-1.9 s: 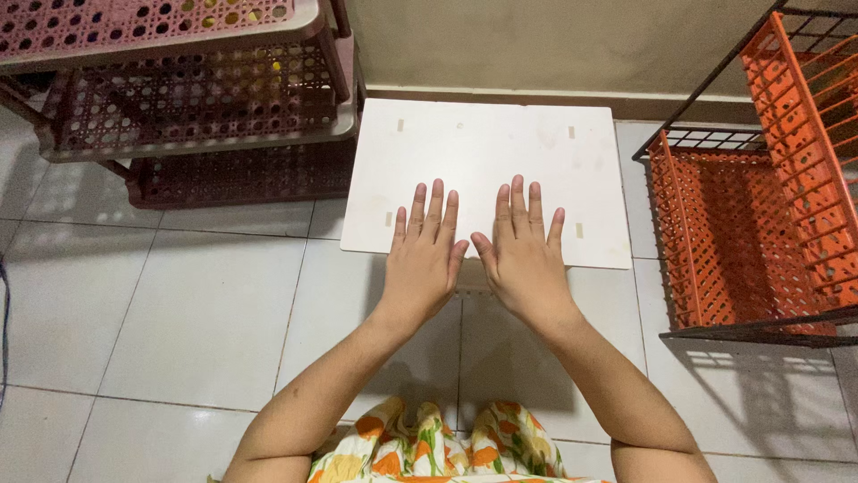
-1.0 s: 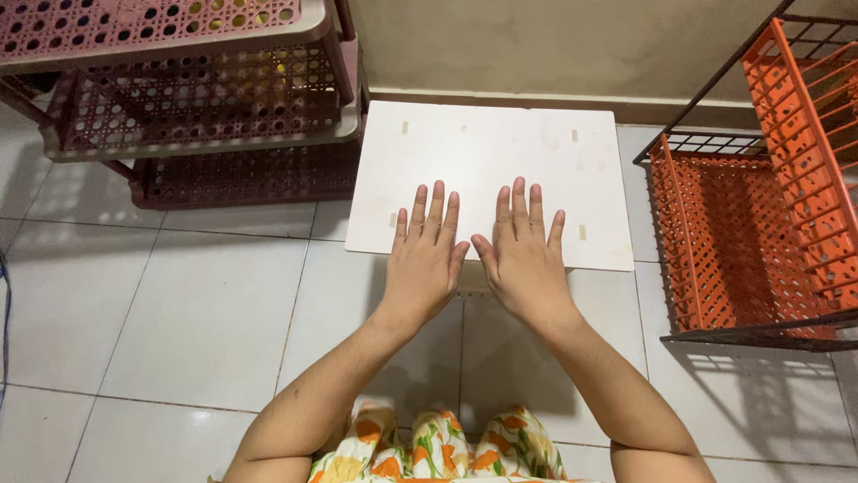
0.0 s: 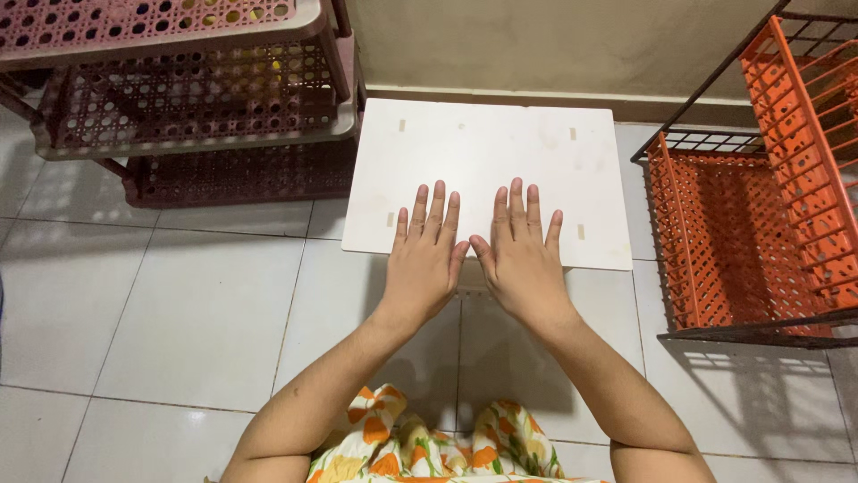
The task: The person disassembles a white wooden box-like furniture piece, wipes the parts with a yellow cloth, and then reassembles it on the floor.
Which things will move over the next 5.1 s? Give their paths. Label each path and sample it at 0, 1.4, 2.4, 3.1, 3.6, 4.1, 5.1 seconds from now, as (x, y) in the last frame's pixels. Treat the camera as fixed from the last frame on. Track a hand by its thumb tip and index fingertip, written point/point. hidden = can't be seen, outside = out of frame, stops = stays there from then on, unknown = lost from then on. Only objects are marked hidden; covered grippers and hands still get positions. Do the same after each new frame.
white top board with four slots: (487, 181) (490, 185) (492, 184) (494, 167) (475, 160) (248, 268) (293, 295)
left hand: (464, 243)/(453, 196) (368, 208)/(376, 211) (356, 131)/(373, 149) (364, 135)/(380, 129) (307, 132)/(324, 129) (175, 361)/(179, 348) (303, 316)/(281, 308)
right hand: (475, 238)/(503, 190) (601, 212)/(592, 213) (620, 154)/(609, 162) (626, 138)/(609, 135) (675, 116)/(635, 105) (583, 186)/(552, 170) (456, 270)/(457, 221)

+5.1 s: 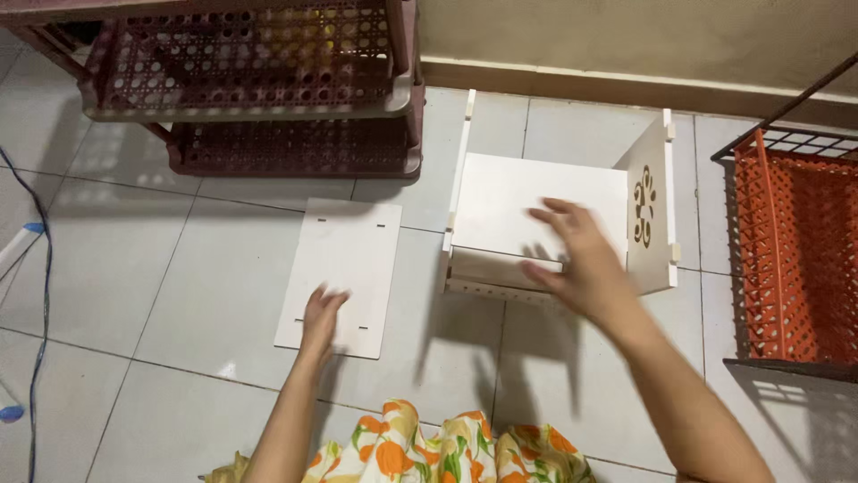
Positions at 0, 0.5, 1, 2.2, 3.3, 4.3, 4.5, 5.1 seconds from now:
white side panel with ornament cutout: (456, 195) (456, 188) (448, 188) (427, 205) (428, 202) (445, 209) stops
white side panel with ornament cutout: (643, 215) (643, 215) (643, 215) (681, 228) (750, 228) (798, 252) (785, 251) (661, 337)
plain white shelf with tabs: (536, 208) (536, 208) (536, 208) (579, 212) (638, 205) (734, 196) (715, 197) (677, 234)
small white slatted panel: hidden hidden hidden (469, 212) (498, 210) (512, 213) stops
small white slatted panel: (499, 291) (499, 291) (499, 291) (499, 291) (594, 288) (613, 265) stops
left hand: (348, 293)/(325, 281) (452, 240)/(448, 208) (444, 236)/(442, 220) (418, 243)/(416, 248) (408, 247)/(404, 262) (420, 251)/(417, 263) stops
right hand: (525, 268)/(532, 214) (468, 245)/(456, 210) (471, 247)/(450, 215) (500, 241)/(482, 210) (684, 246)/(659, 201) (765, 264)/(747, 209) (758, 261)/(736, 210) (697, 292)/(694, 270)

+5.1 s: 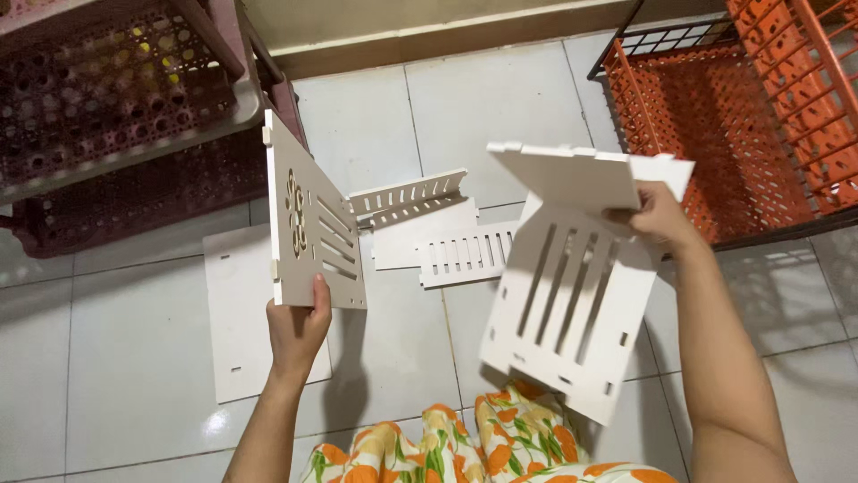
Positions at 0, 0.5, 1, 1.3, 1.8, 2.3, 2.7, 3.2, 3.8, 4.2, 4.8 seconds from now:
white side panel with ornament cutout: (315, 224) (318, 225) (309, 224) (310, 229) (240, 243) (295, 321) (328, 343) (413, 337) (412, 298) stops
white side panel with ornament cutout: (579, 282) (596, 300) (583, 303) stops
plain white shelf with tabs: (566, 174) (571, 225) (604, 241) stops
small white slatted panel: (408, 193) (408, 193) (408, 193) (408, 193) (407, 208) (451, 260) (464, 309) (477, 294) (483, 305) (448, 281) (351, 239)
small white slatted panel: (469, 254) (469, 254) (469, 254) (469, 254) (469, 254) (469, 254) (469, 254) (469, 254) (469, 254) (469, 254) (409, 163)
left hand: (319, 278)/(322, 286) (319, 279)/(322, 289) (319, 282)/(319, 285) (323, 287)/(327, 295) (260, 294)/(253, 289) (236, 287)/(238, 290) (261, 324)/(264, 323) (367, 374)/(379, 367) (386, 365)/(413, 367) (383, 341)/(397, 352) (342, 270)/(336, 254)
right hand: (611, 218)/(603, 197) (598, 241)/(593, 228) (579, 267)/(588, 268) (435, 239)/(425, 212) (435, 203)/(420, 199) (467, 231)/(463, 242) (453, 295)/(445, 292) (481, 295)/(479, 311) (500, 278)/(506, 283) (467, 260)/(470, 259) (438, 236)/(421, 211)

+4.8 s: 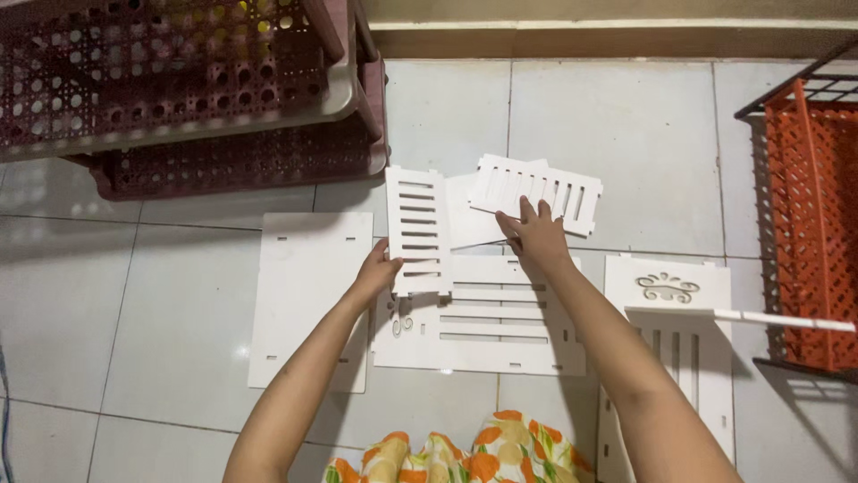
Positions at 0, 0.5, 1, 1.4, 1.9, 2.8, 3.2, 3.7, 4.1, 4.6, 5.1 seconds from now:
plain white shelf with tabs: (737, 317) (737, 317) (737, 317) (737, 317) (737, 317) (737, 317) (717, 293) (715, 295) (728, 273) (729, 238) (638, 179)
plain white shelf with tabs: (469, 215) (469, 215) (491, 158) (479, 186) stops
small white slatted panel: (418, 231) (419, 172) (417, 184) (420, 176) (467, 176) (403, 169) stops
small white slatted panel: (536, 195) (530, 169) (550, 120) (526, 189) (553, 170) (551, 181) stops
left hand: (401, 259)/(395, 238) (401, 199)/(390, 181) (402, 214)/(391, 196) (403, 204)/(392, 184) (439, 198)/(434, 181) (454, 218)/(431, 182) (612, 354)/(619, 299) (598, 349)/(612, 302) (593, 348)/(607, 303) (596, 359)/(609, 303) (599, 336)/(612, 293)
right hand: (512, 241)/(499, 210) (525, 220)/(567, 157) (538, 173)/(576, 149) (534, 204)/(536, 207) (520, 207)/(578, 188) (549, 349)/(556, 333) (718, 316)/(764, 290) (723, 298)/(735, 288) (722, 286)/(723, 256) (815, 257)/(814, 234) (652, 212)/(658, 222)

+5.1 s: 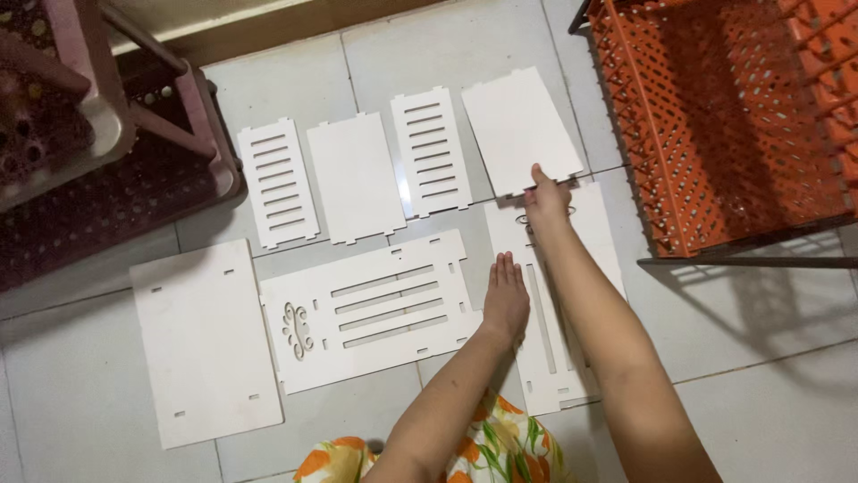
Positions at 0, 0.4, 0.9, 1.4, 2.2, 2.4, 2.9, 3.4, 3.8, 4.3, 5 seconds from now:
plain white shelf with tabs: (521, 131) (505, 142) stops
small white slatted panel: (430, 152) (430, 152) (430, 152) (430, 152) (430, 152) (430, 152) (430, 152) (430, 152) (430, 152) (430, 152) (424, 176)
left hand: (513, 309)/(515, 262) (510, 318)/(513, 265) (315, 427)/(329, 386) (310, 420)/(320, 385) (279, 426)/(231, 396) (314, 417)/(305, 382) (311, 417)/(313, 384) stops
right hand: (538, 166)/(548, 173) (533, 190)/(547, 183) (512, 337)/(528, 284) (468, 380)/(457, 342) (471, 343)/(465, 314) (441, 311)/(426, 285) (418, 311)/(408, 295) (396, 359)/(385, 327) (430, 334)/(432, 298) (471, 226)/(486, 206) (430, 231)/(475, 200)

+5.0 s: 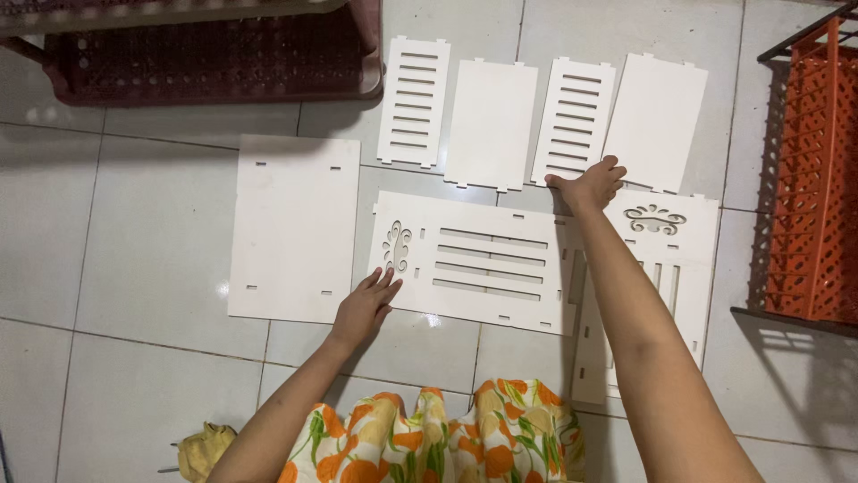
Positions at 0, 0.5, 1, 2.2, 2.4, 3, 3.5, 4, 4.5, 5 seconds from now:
plain white shelf with tabs: (491, 125) (490, 126) (489, 114) (418, 336) (439, 324) (422, 299) (467, 308) (445, 323) (406, 280) (409, 260)
left hand: (389, 308)/(400, 282) (389, 311)/(401, 283) (389, 311)/(400, 283) (324, 268)/(386, 268) (330, 297)/(377, 272) (354, 310)/(356, 251) (368, 303)/(407, 270) (359, 309)/(395, 278) (321, 333)/(333, 311) (244, 427)/(216, 428)
right hand: (547, 181)/(603, 166) (479, 201)/(524, 167) (504, 165)/(513, 164) (494, 336)/(477, 318) (483, 338)/(462, 321) (548, 266)/(573, 218) (417, 371)/(386, 343) (436, 339)/(416, 290) (456, 285)/(460, 258) (461, 271)/(467, 247)

